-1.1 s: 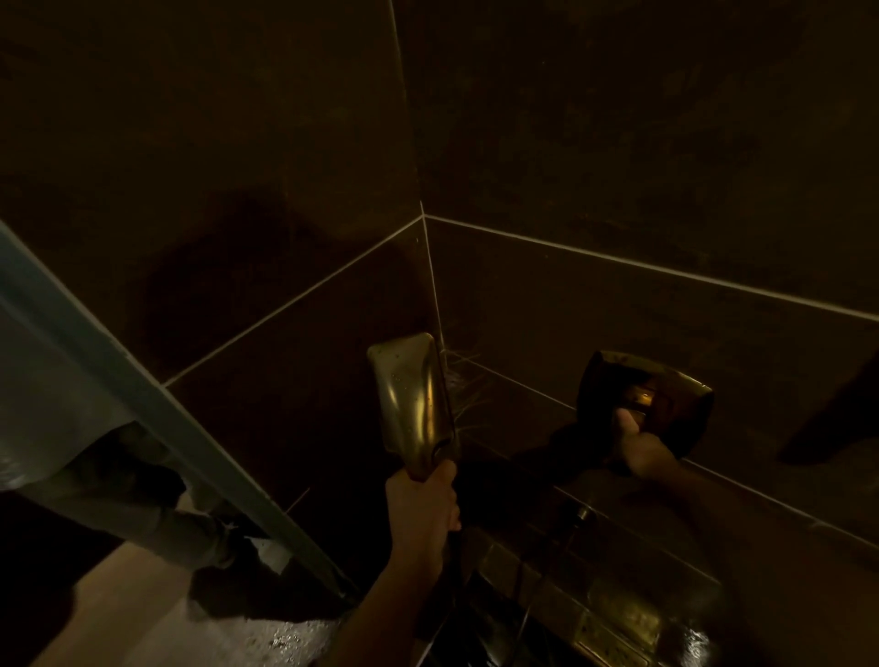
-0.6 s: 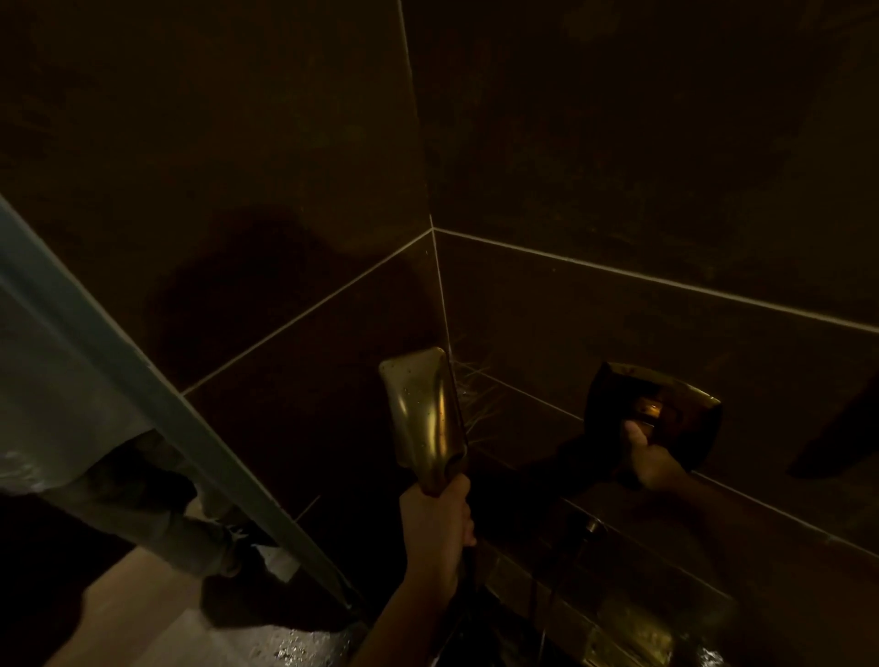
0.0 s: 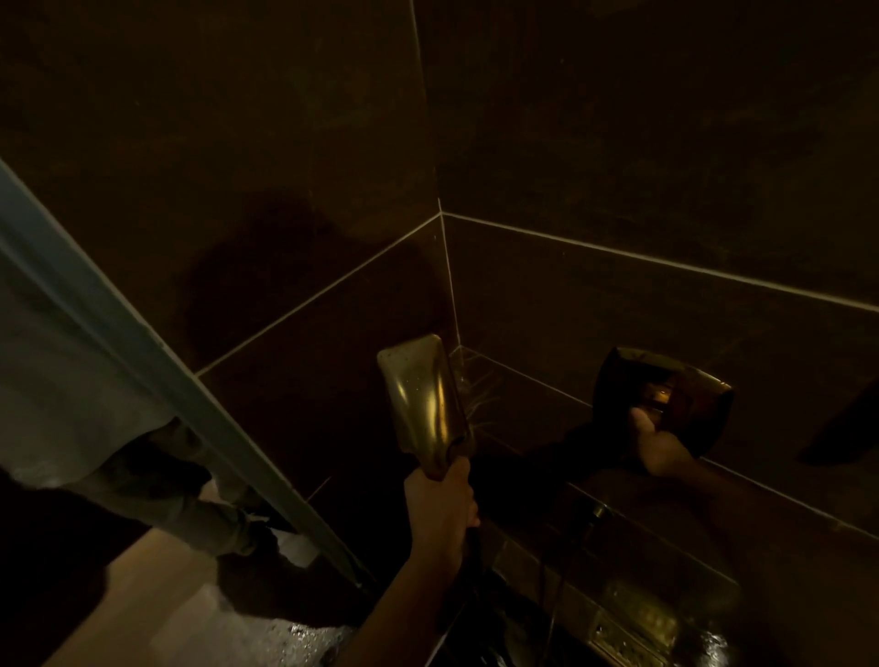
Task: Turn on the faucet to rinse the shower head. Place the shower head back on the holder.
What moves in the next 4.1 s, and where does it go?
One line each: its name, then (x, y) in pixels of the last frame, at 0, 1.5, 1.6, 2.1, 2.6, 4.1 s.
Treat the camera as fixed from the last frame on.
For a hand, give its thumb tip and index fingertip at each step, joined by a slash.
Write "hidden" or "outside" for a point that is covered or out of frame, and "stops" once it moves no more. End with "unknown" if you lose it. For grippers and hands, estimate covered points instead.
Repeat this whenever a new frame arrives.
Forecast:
gold handheld shower head: (424, 413) (415, 415) (417, 414) (423, 412) (424, 392) outside
brass faucet lever handle: (654, 411) (650, 427) (651, 426) (648, 425) (650, 427) (783, 535)
left hand: (463, 465)/(465, 476) (453, 467)/(451, 480) (453, 468)/(451, 480) (455, 465)/(448, 476) (454, 444)/(451, 452) outside
right hand: (631, 414)/(639, 445) (636, 447)/(652, 444) (636, 448)/(649, 445) (636, 446)/(634, 450) (638, 448)/(646, 446) outside

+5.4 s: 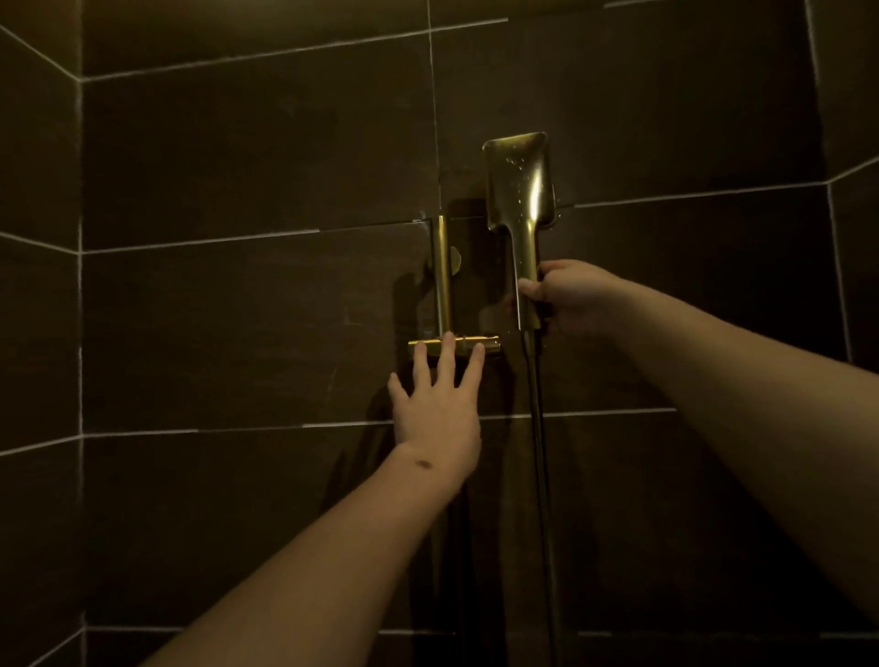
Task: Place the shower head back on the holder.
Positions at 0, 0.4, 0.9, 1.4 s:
gold handheld shower head: (521, 204) (505, 186) (510, 187) (484, 208)
left hand: (463, 426)/(479, 338) (475, 422)/(481, 340) (487, 429)/(481, 341) (494, 436)/(482, 344)
right hand: (522, 286)/(514, 283) (496, 269)/(494, 264) (494, 263)/(489, 260) (484, 286)/(477, 280)

